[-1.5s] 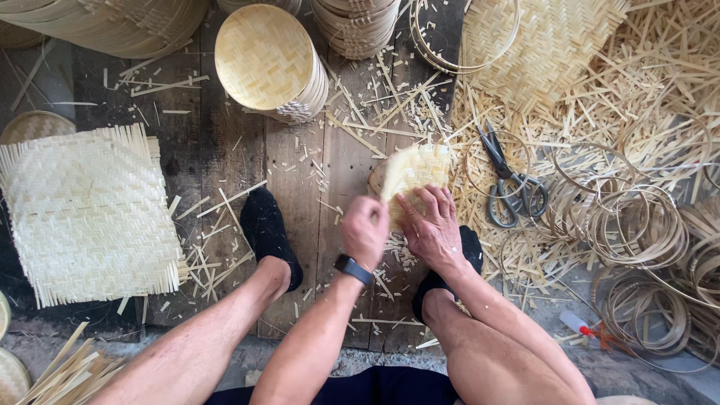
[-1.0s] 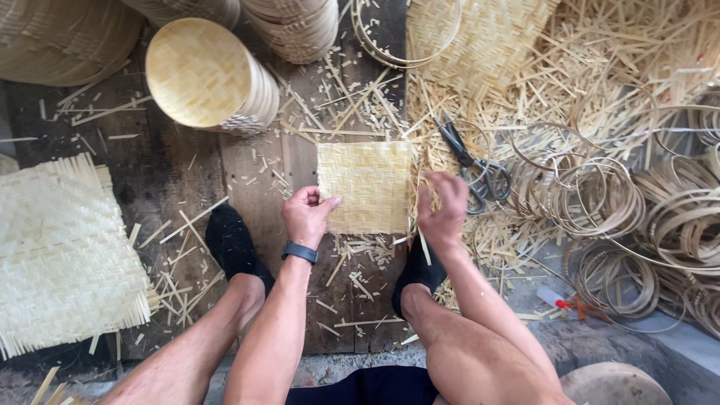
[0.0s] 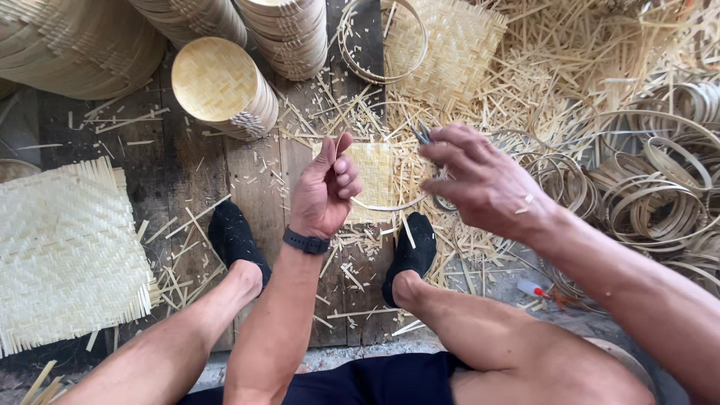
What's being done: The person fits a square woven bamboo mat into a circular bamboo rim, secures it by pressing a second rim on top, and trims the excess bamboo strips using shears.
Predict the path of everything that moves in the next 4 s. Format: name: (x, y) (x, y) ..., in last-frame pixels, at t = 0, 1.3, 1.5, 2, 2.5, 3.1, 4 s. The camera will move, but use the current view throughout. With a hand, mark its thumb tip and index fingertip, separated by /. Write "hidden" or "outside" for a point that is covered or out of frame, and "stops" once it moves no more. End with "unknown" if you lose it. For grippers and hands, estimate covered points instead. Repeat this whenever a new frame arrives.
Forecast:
circular bamboo rim: (386, 169) (357, 177) (355, 176) (354, 184) (353, 187) (354, 190) (366, 189)
left hand: (316, 139)/(346, 138) (309, 145)/(323, 156) (317, 160)/(314, 162) (325, 186)/(320, 176) (321, 183)/(320, 175) (325, 187)/(320, 181) (364, 157)/(366, 154)
right hand: (450, 190)/(420, 177) (401, 164)/(397, 160) (391, 168)/(394, 162) (385, 179)/(389, 173) (384, 181)/(388, 177) (384, 184)/(389, 179) (358, 213)/(357, 227)

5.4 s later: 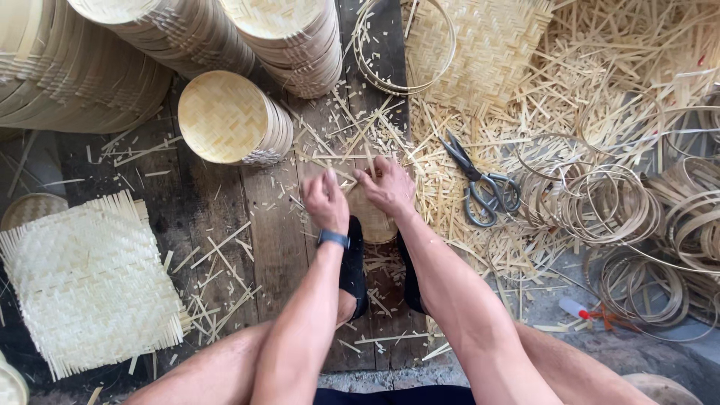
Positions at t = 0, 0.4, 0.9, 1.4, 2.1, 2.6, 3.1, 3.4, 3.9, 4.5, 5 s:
small square woven bamboo mat: (371, 211) (374, 213) (392, 197) (400, 213) (412, 190) (406, 178) (402, 170) (411, 172) (410, 176) (405, 176) (395, 176)
circular bamboo rim: (370, 209) (375, 210) (385, 195) (380, 218) (394, 199) (396, 196) (393, 195) (399, 196) (396, 196) (392, 195) (389, 198)
metal shears: (476, 179) (476, 179) (476, 179) (475, 187) (490, 202) (446, 193) (449, 194) (447, 190) (441, 191) (453, 192) (448, 192)
round wooden mold block: hidden hidden hidden (379, 220) (392, 200) (396, 197) (393, 194) (400, 196) (397, 198) (393, 196) (390, 199)
left hand: (331, 172)/(331, 175) (352, 190)/(348, 194) (374, 210)/(377, 196) (391, 229)/(361, 198) (404, 218)/(405, 182) (410, 215)/(395, 181) (404, 213)/(405, 179) (413, 209)/(401, 172) (408, 212)/(397, 176) (411, 212)/(392, 175) (410, 213)/(387, 179)
right hand: (361, 170)/(376, 178) (362, 169)/(375, 168) (532, 205)/(536, 199) (501, 198)/(519, 184) (478, 222)/(496, 231) (454, 208)/(477, 197) (469, 207)/(478, 199) (451, 207)/(478, 187) (452, 203)/(475, 188) (464, 201)/(483, 190) (457, 200)/(480, 191)

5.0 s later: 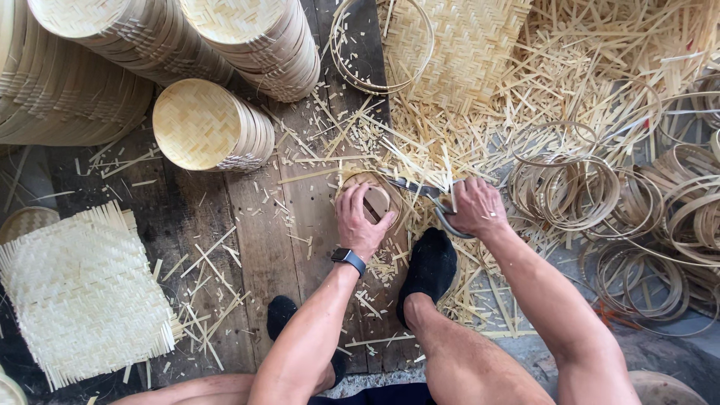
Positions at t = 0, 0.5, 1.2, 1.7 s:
small square woven bamboo mat: (371, 180) (373, 178) (388, 188) (390, 193)
left hand: (393, 215)/(367, 182) (393, 218)/(377, 185) (391, 221)/(367, 181) (377, 223)/(382, 187)
right hand: (441, 201)/(465, 190) (436, 206)/(462, 183) (455, 204)/(464, 191) (458, 200)/(469, 196)

